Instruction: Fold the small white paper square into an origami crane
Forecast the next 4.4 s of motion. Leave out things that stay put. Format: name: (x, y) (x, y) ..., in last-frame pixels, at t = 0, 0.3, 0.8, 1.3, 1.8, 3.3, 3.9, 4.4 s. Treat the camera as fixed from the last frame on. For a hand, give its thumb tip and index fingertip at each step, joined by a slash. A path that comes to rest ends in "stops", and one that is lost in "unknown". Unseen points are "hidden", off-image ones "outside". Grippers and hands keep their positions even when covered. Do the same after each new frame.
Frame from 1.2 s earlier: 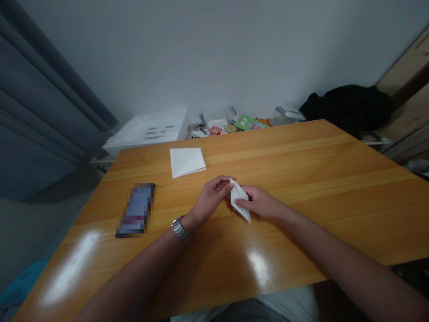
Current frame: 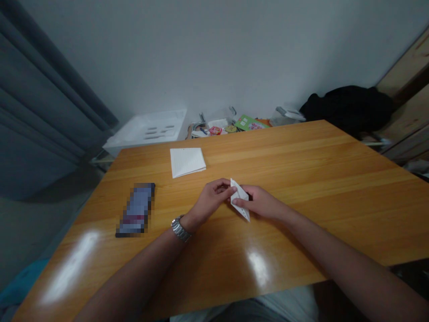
small folded white origami paper: (239, 199) (236, 197) (237, 197) (241, 198) (241, 199) (238, 186) (236, 184) (238, 191)
left hand: (237, 189)/(236, 189) (233, 184)/(231, 186) (232, 183)/(232, 184) (230, 184)/(232, 180) (230, 183)/(231, 184) (234, 188)/(232, 189) (231, 186)/(229, 186) (232, 195)/(234, 192)
right hand: (232, 201)/(234, 201) (234, 196)/(233, 199) (235, 197)/(235, 200) (236, 198)/(237, 200) (237, 199)/(238, 201) (237, 196)/(234, 195) (241, 188)/(239, 184) (247, 188)/(238, 187)

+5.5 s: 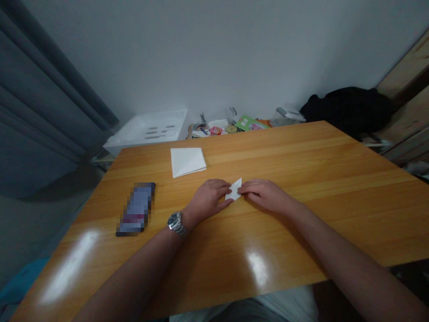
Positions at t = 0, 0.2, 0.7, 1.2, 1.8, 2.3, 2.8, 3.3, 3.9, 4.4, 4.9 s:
left hand: (234, 201)/(234, 195) (229, 197)/(234, 192) (229, 196)/(232, 195) (236, 199)/(235, 198) (235, 197)/(235, 197) (233, 194)/(233, 193) (233, 193)/(233, 191) (232, 200)/(235, 196) (232, 204)/(236, 197) (230, 206)/(235, 196) (230, 199)/(230, 184)
right hand: (248, 194)/(237, 195) (247, 192)/(238, 192) (241, 197)/(236, 196) (240, 196)/(238, 197) (239, 195)/(239, 197) (238, 192)/(238, 193) (239, 191)/(238, 192) (239, 189)/(238, 190) (238, 190)/(237, 190) (241, 189)/(237, 189) (241, 193)/(235, 191)

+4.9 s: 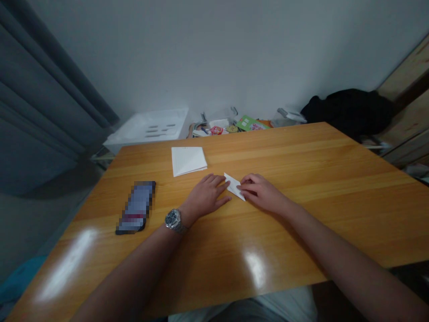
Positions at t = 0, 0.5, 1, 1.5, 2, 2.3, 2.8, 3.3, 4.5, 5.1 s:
left hand: (231, 199)/(231, 184) (230, 195)/(230, 183) (227, 190)/(231, 184) (226, 191)/(232, 184) (228, 193)/(231, 189) (232, 199)/(233, 193) (234, 198)/(233, 194) (232, 194)/(234, 192) (232, 195)/(234, 193) (232, 189)/(234, 186)

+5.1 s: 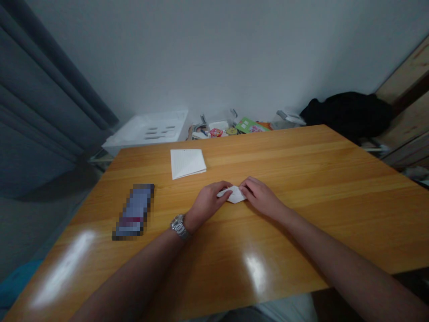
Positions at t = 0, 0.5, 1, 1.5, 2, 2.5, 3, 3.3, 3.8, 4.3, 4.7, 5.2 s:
left hand: (232, 192)/(233, 189) (231, 199)/(231, 199) (232, 199)/(232, 199) (233, 198)/(232, 199) (231, 195)/(231, 195) (234, 201)/(233, 200) (231, 203)/(232, 194) (229, 206)/(230, 197) (228, 204)/(229, 199) (227, 197)/(224, 186) (224, 195)/(226, 185) (226, 197)/(230, 185)
right hand: (242, 188)/(241, 193) (239, 190)/(240, 191) (239, 200)/(237, 202) (238, 195)/(237, 198) (238, 194)/(237, 196) (238, 195)/(237, 198) (241, 200)/(235, 193) (244, 199)/(234, 194) (246, 200)/(236, 198) (242, 213)/(233, 200) (239, 209)/(230, 200) (241, 201)/(232, 197)

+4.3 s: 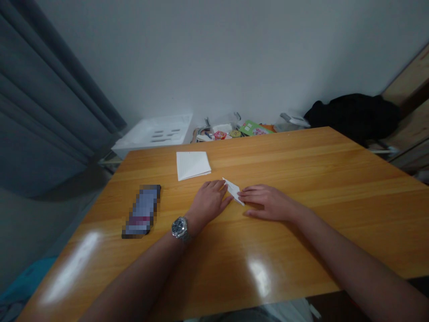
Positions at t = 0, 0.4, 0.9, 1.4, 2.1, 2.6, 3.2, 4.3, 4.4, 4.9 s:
left hand: (232, 198)/(229, 187) (229, 196)/(231, 186) (231, 198)/(235, 186) (230, 197)/(234, 185) (233, 197)/(236, 192) (234, 199)/(236, 195) stops
right hand: (247, 214)/(238, 201) (245, 210)/(235, 201) (246, 202)/(237, 197) (246, 202)/(237, 197) (246, 199)/(239, 194) (245, 201)/(239, 197) (243, 199)/(239, 198) stops

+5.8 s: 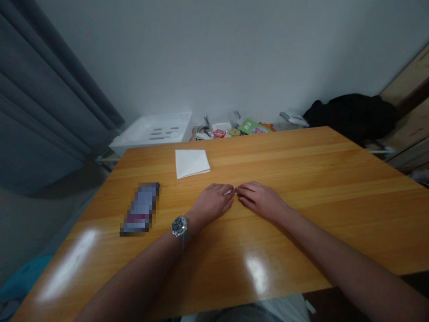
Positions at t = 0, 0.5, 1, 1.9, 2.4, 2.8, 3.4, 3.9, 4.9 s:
left hand: (233, 200)/(237, 193) (232, 201)/(235, 192) (232, 198)/(235, 193) (229, 199)/(233, 196) (232, 195)/(235, 191) (232, 194)/(233, 193) (233, 195)/(233, 196) (233, 193)/(235, 192) (229, 197)/(228, 198)

